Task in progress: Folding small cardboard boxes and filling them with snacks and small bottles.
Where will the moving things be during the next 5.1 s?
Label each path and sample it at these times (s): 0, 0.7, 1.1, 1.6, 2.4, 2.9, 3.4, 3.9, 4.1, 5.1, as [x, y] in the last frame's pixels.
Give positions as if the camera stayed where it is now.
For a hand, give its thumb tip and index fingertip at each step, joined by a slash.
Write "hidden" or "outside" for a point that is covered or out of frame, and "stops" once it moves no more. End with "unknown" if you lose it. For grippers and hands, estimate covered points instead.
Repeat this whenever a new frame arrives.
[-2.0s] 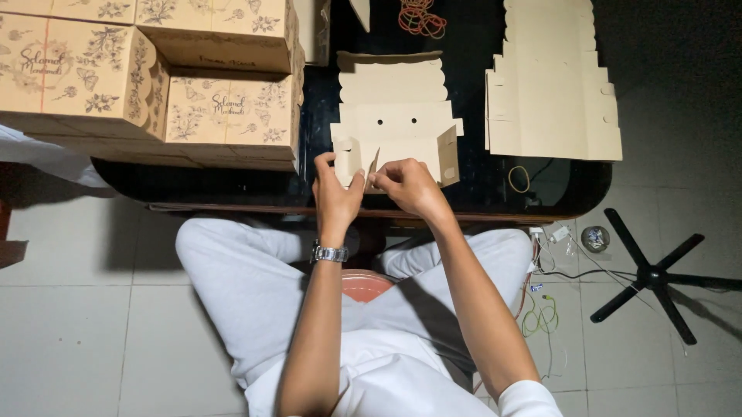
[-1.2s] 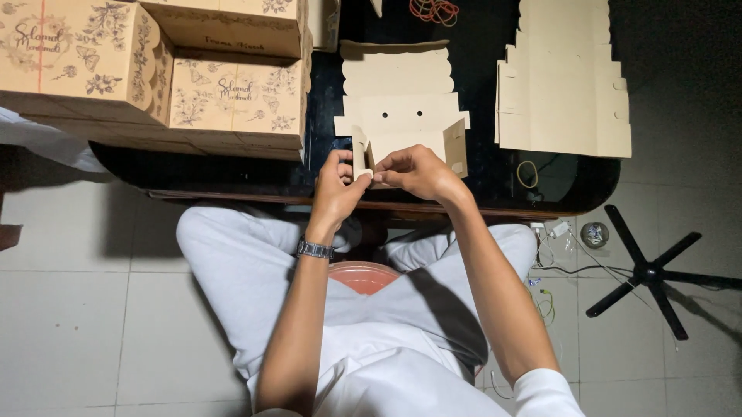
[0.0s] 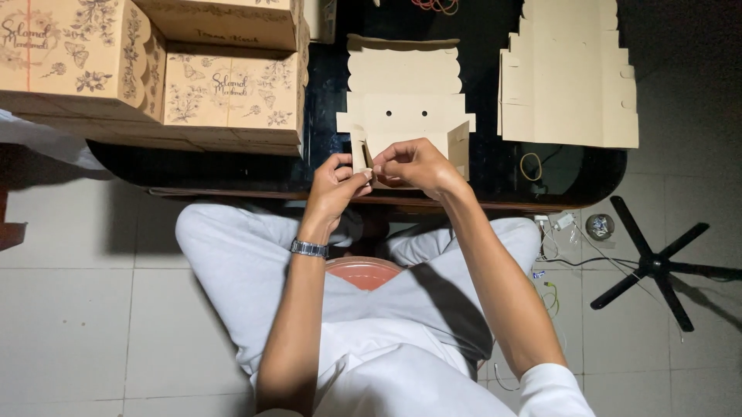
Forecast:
left hand: [371, 174]/[359, 158] [374, 172]/[363, 159] [378, 169]/[363, 153] [381, 155]/[363, 148] [479, 158]/[458, 154] [439, 119]/[435, 112] [451, 128]/[453, 117] [451, 136]/[446, 133] [446, 133]/[442, 134] [445, 145]/[440, 144]
right hand: [377, 172]/[370, 164] [380, 175]/[374, 162] [381, 168]/[375, 162] [431, 120]/[437, 112] [445, 113]/[442, 120] [455, 139]/[473, 121] [460, 150]/[456, 158] [456, 148]/[448, 149] [447, 155]/[446, 147] [452, 143]/[446, 142]

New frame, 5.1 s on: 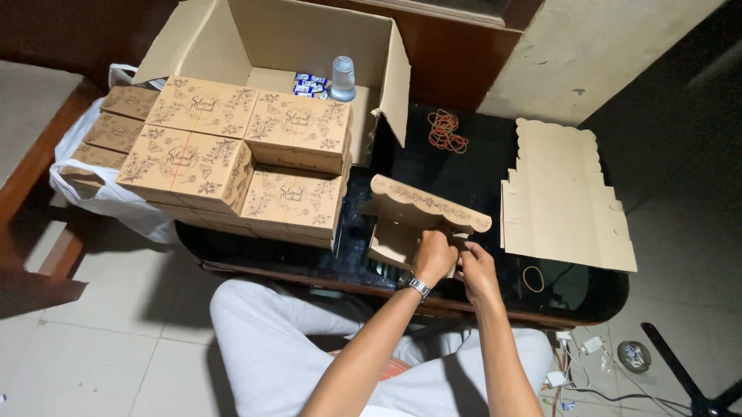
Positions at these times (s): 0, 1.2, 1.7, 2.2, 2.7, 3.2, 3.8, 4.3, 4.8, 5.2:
small scalloped kraft cardboard box: [417, 229] [419, 240] [418, 237] [415, 240] [415, 235] [424, 236] [430, 238] [409, 235] [449, 233] [453, 239]
left hand: [451, 250]/[448, 249] [460, 248]/[446, 238] [455, 246]/[443, 235] [454, 262]/[443, 250] [458, 261]/[446, 247] [456, 258]/[444, 240] [388, 238]/[378, 232] [385, 247]/[390, 236] [395, 234]/[400, 225] [393, 238]/[396, 228]
right hand: [459, 249]/[455, 248] [463, 241]/[465, 242] [462, 240]/[462, 243] [463, 240]/[461, 243] [462, 236]/[460, 239] [461, 246]/[470, 236] [467, 235]/[477, 228] [439, 255]/[435, 256] [398, 200]/[414, 219] [403, 206]/[408, 206]

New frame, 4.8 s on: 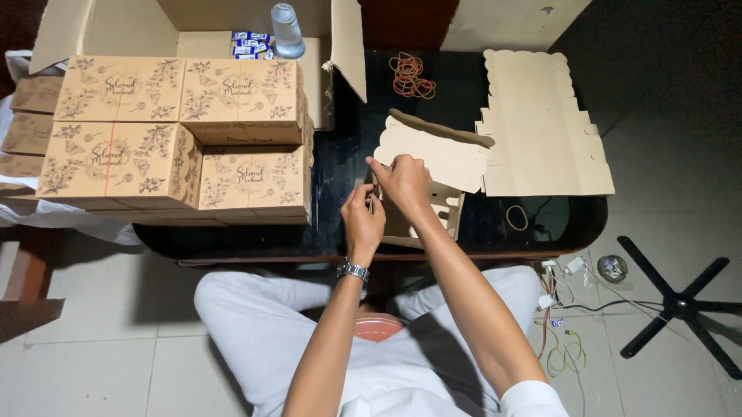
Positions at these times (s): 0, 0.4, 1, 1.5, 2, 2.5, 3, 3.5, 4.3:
left hand: [371, 198]/[374, 187] [370, 202]/[371, 192] [364, 203]/[362, 197] [377, 194]/[368, 187] [385, 194]/[376, 186] [391, 191]/[380, 186] [383, 197]/[380, 194] [372, 152]/[372, 140] [379, 164]/[376, 150]
right hand: [368, 162]/[388, 179] [375, 166]/[381, 165] [401, 165]/[397, 154] [393, 193]/[387, 189] [390, 190]/[386, 189] [395, 194]/[390, 196] [395, 195]/[388, 196] [399, 182]/[403, 193] [403, 157]/[402, 151]

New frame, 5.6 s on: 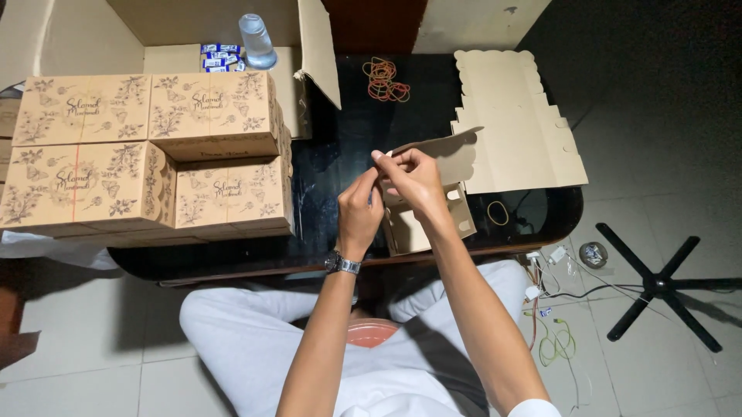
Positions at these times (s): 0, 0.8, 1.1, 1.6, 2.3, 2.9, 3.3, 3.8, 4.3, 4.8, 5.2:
small scalloped kraft cardboard box: [427, 191] [428, 202] [430, 205] [430, 207] [431, 203] [431, 195] [408, 189] [384, 189] [370, 193] [366, 188] [365, 185]
left hand: [374, 183]/[383, 165] [378, 176]/[382, 171] [384, 176]/[384, 174] [387, 178]/[388, 177] [388, 179]/[388, 173] [382, 173]/[382, 170] [361, 155]/[362, 152] [433, 180]/[428, 163] [418, 183]/[427, 165] [422, 183]/[420, 166] [417, 170]/[413, 160]
right hand: [374, 156]/[386, 165] [396, 176]/[395, 172] [393, 180]/[395, 171] [392, 182]/[391, 172] [393, 178]/[392, 174] [398, 186]/[390, 170] [460, 167]/[478, 144] [443, 174]/[435, 157] [435, 156]/[432, 149] [432, 159]/[425, 151] [418, 175]/[417, 161]

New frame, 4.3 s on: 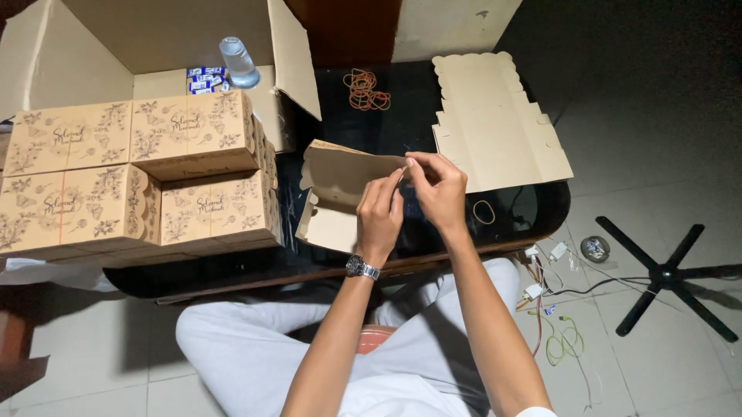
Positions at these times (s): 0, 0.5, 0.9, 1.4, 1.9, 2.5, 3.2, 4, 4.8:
left hand: [396, 188]/[402, 170] [399, 188]/[395, 172] [393, 176]/[389, 166] [383, 165]/[386, 170] [380, 166]/[380, 163] [373, 171]/[381, 170] [388, 175]/[386, 168] [381, 166]/[384, 159] [357, 197]/[355, 184]
right hand: [409, 161]/[406, 154] [407, 163]/[400, 157] [395, 180]/[392, 166] [399, 175]/[395, 165] [391, 175]/[390, 164] [390, 168]/[388, 167] [388, 173]/[388, 168] [383, 177]/[388, 163] [373, 188]/[373, 182]

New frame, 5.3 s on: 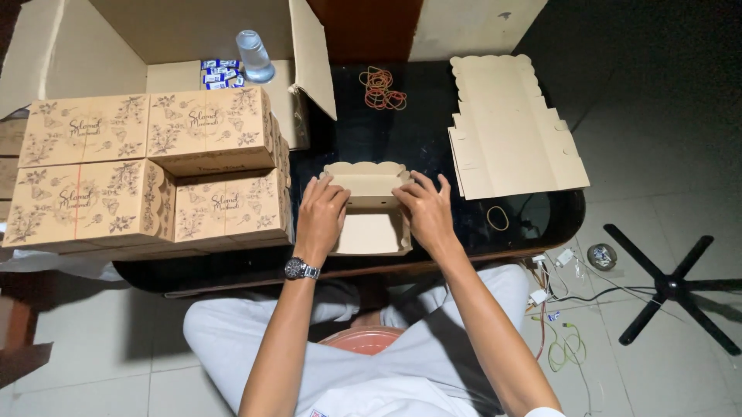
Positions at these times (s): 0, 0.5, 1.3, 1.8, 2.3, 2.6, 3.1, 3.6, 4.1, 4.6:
small scalloped kraft cardboard box: [369, 208] [374, 207] [374, 207] [375, 199] [368, 201] [367, 203] [362, 198] [342, 184] stops
clear plastic water cup: [255, 57] [255, 57] [262, 78] [275, 37] [422, 212] [397, 213] [396, 231] stops
bunch of blue and white candy packets: [223, 74] [223, 74] [223, 74] [223, 74] [223, 74] [223, 74] [223, 74] [223, 74] [221, 93] [222, 105]
left hand: [346, 204]/[349, 195] [323, 212]/[311, 182] [371, 250]/[338, 211] [366, 257]/[336, 208] [364, 257]/[333, 209] [364, 257]/[336, 209] [368, 259]/[336, 208] [361, 253]/[341, 216] [361, 262]/[348, 223] [363, 257]/[342, 214]
right hand: [403, 207]/[394, 194] [386, 172]/[385, 151] [270, 71]/[263, 60] [289, 30]/[273, 3] [421, 227]/[425, 204] [391, 229]/[409, 177] [339, 174]/[353, 147] [193, 110]/[179, 65] [225, 145]/[190, 109] [205, 117]/[210, 108]

